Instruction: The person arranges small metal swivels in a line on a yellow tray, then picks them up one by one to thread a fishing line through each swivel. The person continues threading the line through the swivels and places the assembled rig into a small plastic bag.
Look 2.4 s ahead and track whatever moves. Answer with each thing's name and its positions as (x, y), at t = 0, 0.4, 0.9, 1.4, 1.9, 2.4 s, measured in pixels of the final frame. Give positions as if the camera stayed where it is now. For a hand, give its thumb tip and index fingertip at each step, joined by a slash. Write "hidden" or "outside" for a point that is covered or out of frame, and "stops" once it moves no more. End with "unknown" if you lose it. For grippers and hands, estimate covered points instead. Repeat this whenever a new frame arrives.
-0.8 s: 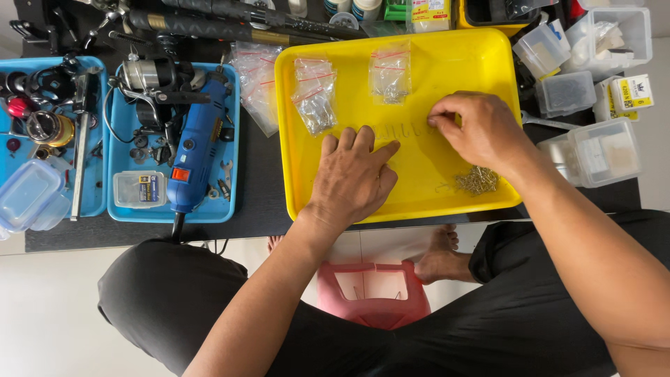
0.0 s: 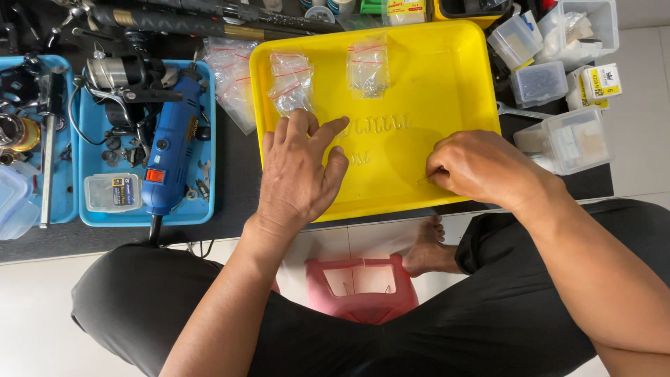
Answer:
left hand: (336, 152)/(345, 124) (332, 148)/(335, 114) (305, 141)/(314, 121) (302, 140)/(311, 121) (310, 151)/(319, 131) (330, 162)/(346, 144)
right hand: (435, 175)/(442, 184) (439, 180)/(435, 184) (434, 113)/(430, 121) (427, 117)/(428, 120) (443, 175)/(445, 167) (452, 165)/(456, 169)

